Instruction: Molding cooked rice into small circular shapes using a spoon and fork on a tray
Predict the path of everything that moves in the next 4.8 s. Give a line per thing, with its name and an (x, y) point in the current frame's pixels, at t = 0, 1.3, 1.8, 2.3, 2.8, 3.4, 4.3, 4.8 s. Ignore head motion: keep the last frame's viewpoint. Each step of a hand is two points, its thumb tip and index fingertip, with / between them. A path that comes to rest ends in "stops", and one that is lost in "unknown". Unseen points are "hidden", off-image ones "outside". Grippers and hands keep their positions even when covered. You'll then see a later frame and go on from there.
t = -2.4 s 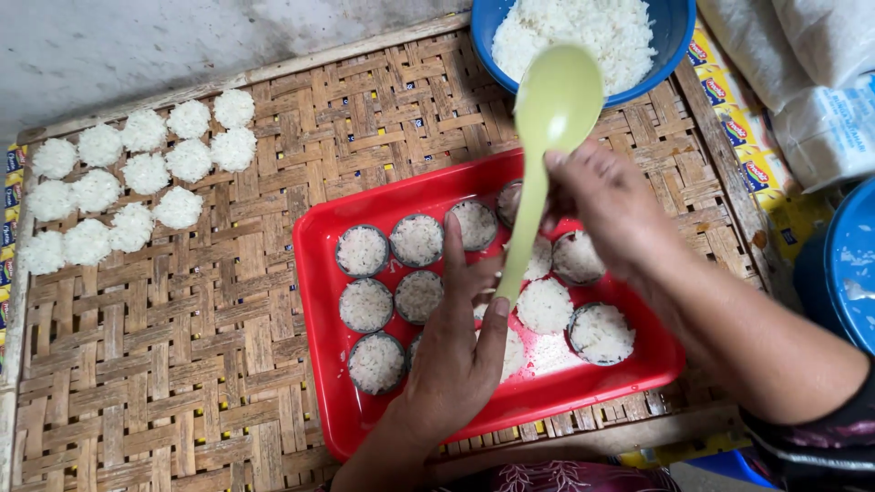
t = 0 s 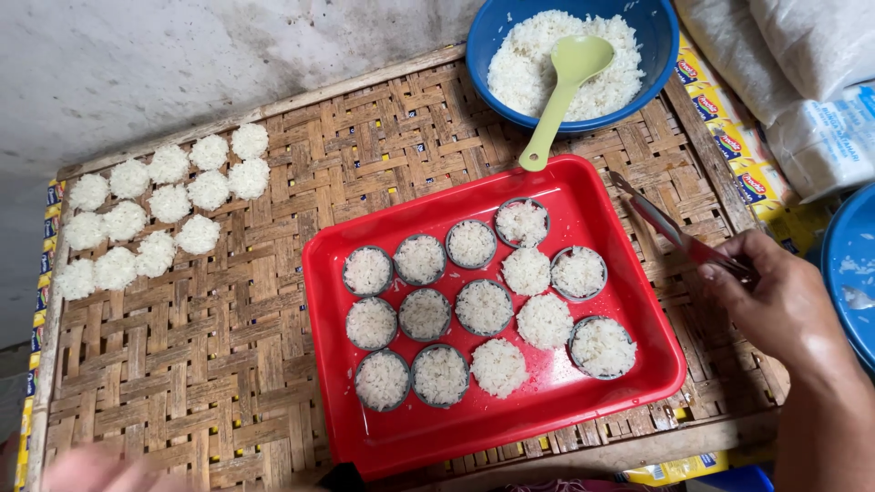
metal fork with plain handle: (673, 232) (475, 242) (411, 220) (442, 221) (442, 214) (474, 229) (459, 227) (462, 233)
metal fork with ornate handle: (690, 246) (700, 215) (626, 219) (651, 207) (665, 177) (629, 186) (609, 188) (602, 194)
left hand: outside (483, 249)/(500, 250) (413, 219)/(428, 219) (437, 217)/(451, 214) (439, 203)/(450, 203) (482, 232)/(487, 222) (467, 230)/(474, 221) (472, 239)/(478, 227)
right hand: (712, 278)/(719, 267) (730, 199)/(697, 189) (598, 233)/(609, 187) (631, 214)/(636, 202) (654, 164)/(657, 141) (610, 186)/(618, 174) (598, 191)/(602, 182) (592, 195)/(595, 187)

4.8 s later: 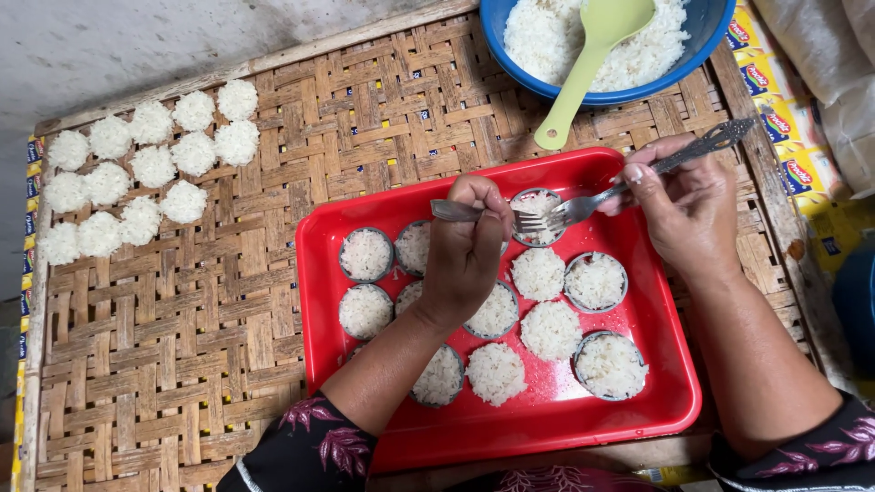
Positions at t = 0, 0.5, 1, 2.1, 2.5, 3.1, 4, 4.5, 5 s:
metal fork with plain handle: (484, 215) (482, 218) (477, 218) (473, 215) (469, 215) (466, 214) (449, 208) (466, 216) (478, 218)
metal fork with ornate handle: (645, 174) (654, 171) (631, 183) (631, 190) (654, 179) (662, 198) (640, 196) (622, 202) (662, 178)
left hand: (494, 221)/(503, 209) (493, 221)/(500, 213) (489, 220)/(495, 214) (482, 222)/(493, 217) (482, 220)/(489, 213) (481, 221)/(490, 217) (462, 211)/(467, 203) (474, 219)/(481, 211) (488, 224)/(494, 212)
right hand: (633, 175)/(638, 165) (636, 172)/(647, 158) (613, 184)/(611, 179) (616, 188)/(608, 187) (638, 175)/(636, 170) (641, 208)/(639, 198) (625, 198)/(627, 193) (602, 206)/(601, 202) (647, 181)/(649, 175)

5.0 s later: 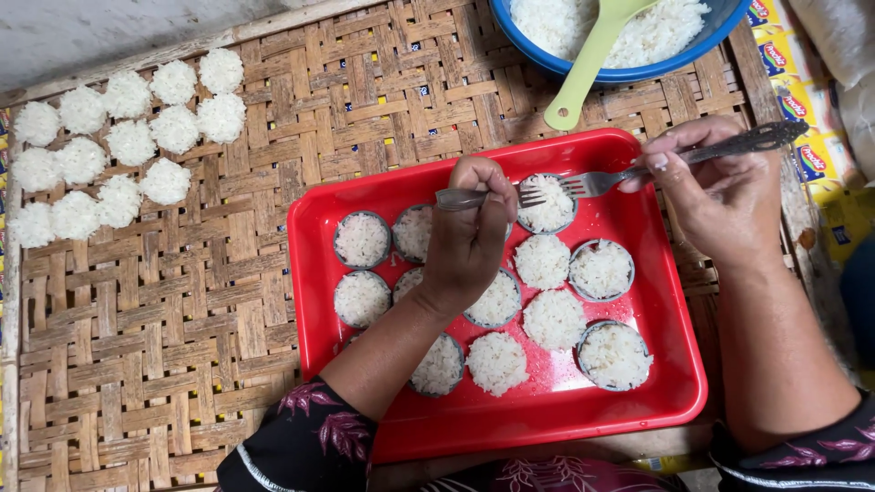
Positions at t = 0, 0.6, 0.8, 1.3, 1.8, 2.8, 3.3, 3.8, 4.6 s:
metal fork with plain handle: (485, 198) (484, 199) (490, 205) (487, 202) (482, 196) (481, 198) (510, 219) (536, 239) (557, 244)
metal fork with ornate handle: (678, 159) (693, 150) (674, 160) (650, 164) (654, 166) (668, 180) (721, 224) (747, 250) (756, 268)
left hand: (496, 204)/(504, 192) (498, 205)/(506, 193) (502, 209)/(514, 200) (500, 209)/(511, 199) (493, 204)/(500, 196) (495, 205)/(501, 198) (523, 231)/(534, 223) (545, 249)/(558, 242) (562, 260)/(575, 251)
right hand: (662, 161)/(664, 155) (675, 148)/(684, 136) (658, 155)/(665, 146) (632, 164)/(627, 155) (640, 161)/(638, 152) (643, 187)/(642, 178) (703, 227)/(702, 217) (744, 242)/(746, 235) (754, 259)/(762, 255)

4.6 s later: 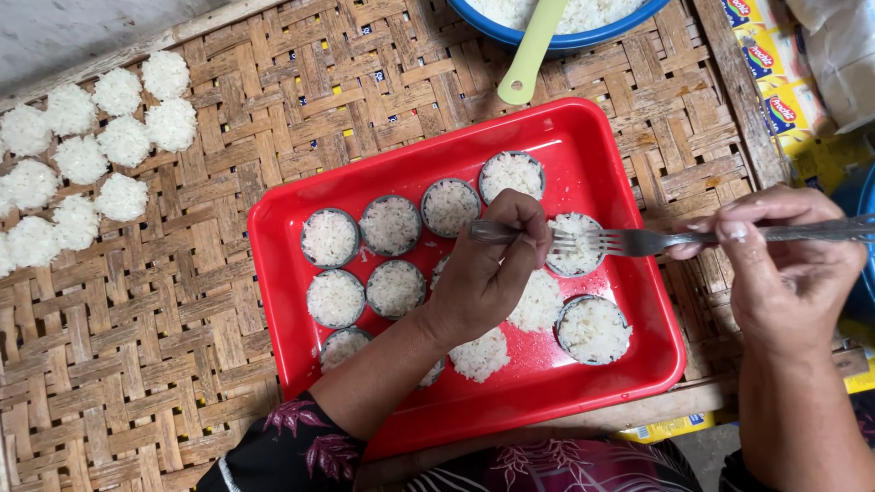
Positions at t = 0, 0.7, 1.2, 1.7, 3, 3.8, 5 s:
metal fork with plain handle: (520, 236) (522, 245) (517, 242) (515, 245) (502, 233) (504, 237) (469, 222)
metal fork with ornate handle: (729, 236) (718, 247) (716, 251) (717, 249) (705, 255) (701, 233) (685, 242)
left hand: (526, 252)/(539, 244) (529, 260)/(542, 248) (521, 256)/(537, 250) (521, 259)/(534, 245) (511, 243)/(523, 237) (514, 247)/(526, 243) (488, 234)/(496, 219)
right hand: (727, 227)/(735, 222) (714, 233)/(720, 230) (716, 239)/(722, 234) (707, 238)/(711, 235) (695, 244)/(705, 240) (701, 214)/(715, 216) (658, 227)/(667, 225)

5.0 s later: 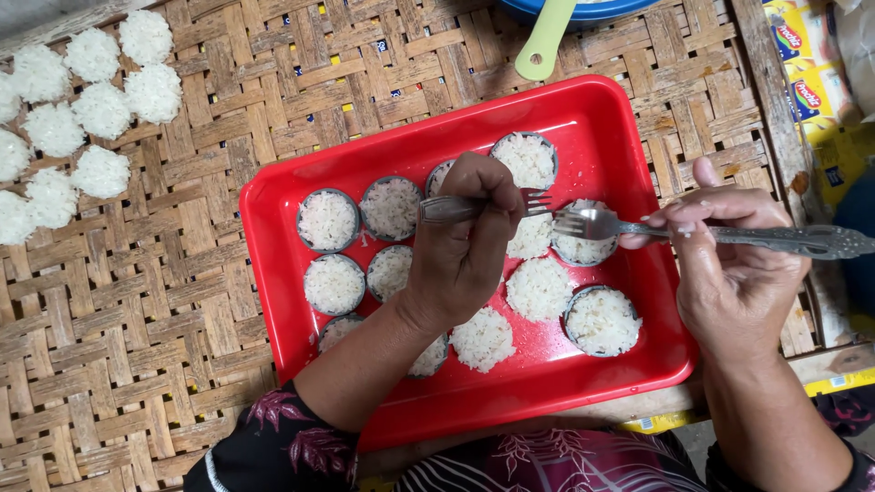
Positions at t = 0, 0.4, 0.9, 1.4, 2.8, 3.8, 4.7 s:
metal fork with plain handle: (481, 206) (515, 223) (473, 205) (511, 220) (528, 219) (542, 226) (539, 226)
metal fork with ornate handle: (711, 234) (711, 240) (711, 239) (720, 234) (757, 190) (762, 202) (758, 213)
left hand: (501, 219)/(512, 204) (527, 234)/(541, 224) (495, 214)/(500, 200) (522, 233)/(538, 224) (541, 229)/(553, 223) (556, 235)/(569, 228) (546, 240)/(560, 235)
right hand: (682, 215)/(694, 215) (695, 217)/(706, 222) (681, 220)/(693, 219) (715, 211)/(722, 215) (741, 181)/(764, 165) (724, 184)/(733, 186) (756, 190)/(777, 184)

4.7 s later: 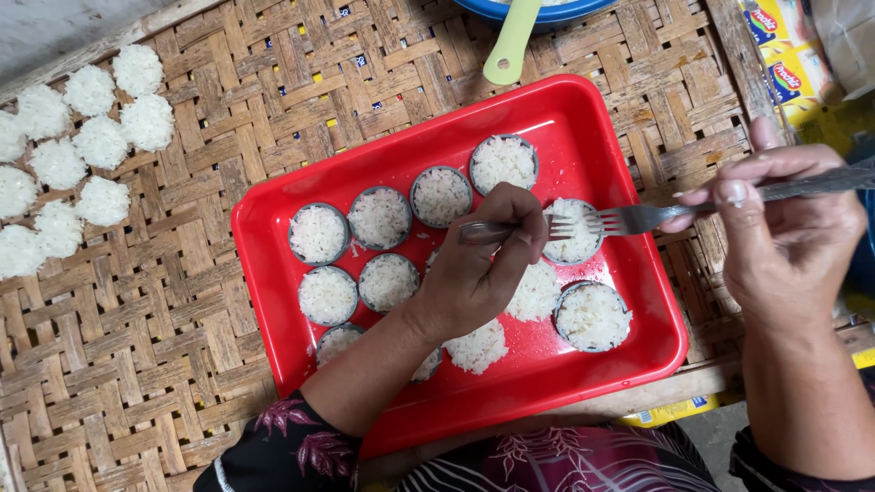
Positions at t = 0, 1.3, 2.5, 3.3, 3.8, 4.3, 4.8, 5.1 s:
metal fork with plain handle: (513, 230) (508, 239) (456, 207) (474, 221) (494, 226) stops
metal fork with ornate handle: (729, 200) (721, 232) (696, 230) (702, 236) (705, 220) (698, 227) (699, 243) (707, 260)
left hand: (522, 243)/(534, 238) (520, 252)/(533, 246) (475, 212)/(481, 202) (487, 235)/(501, 223) (504, 245)/(517, 230) (502, 240)/(515, 228) (497, 240)/(510, 225) (504, 243)/(519, 232)
right hand: (725, 178)/(744, 170) (704, 217)/(720, 211) (659, 209)/(672, 210) (680, 212)/(693, 216) (680, 203)/(697, 205) (666, 210)/(677, 210) (659, 230)/(668, 232) (703, 251)/(725, 230)

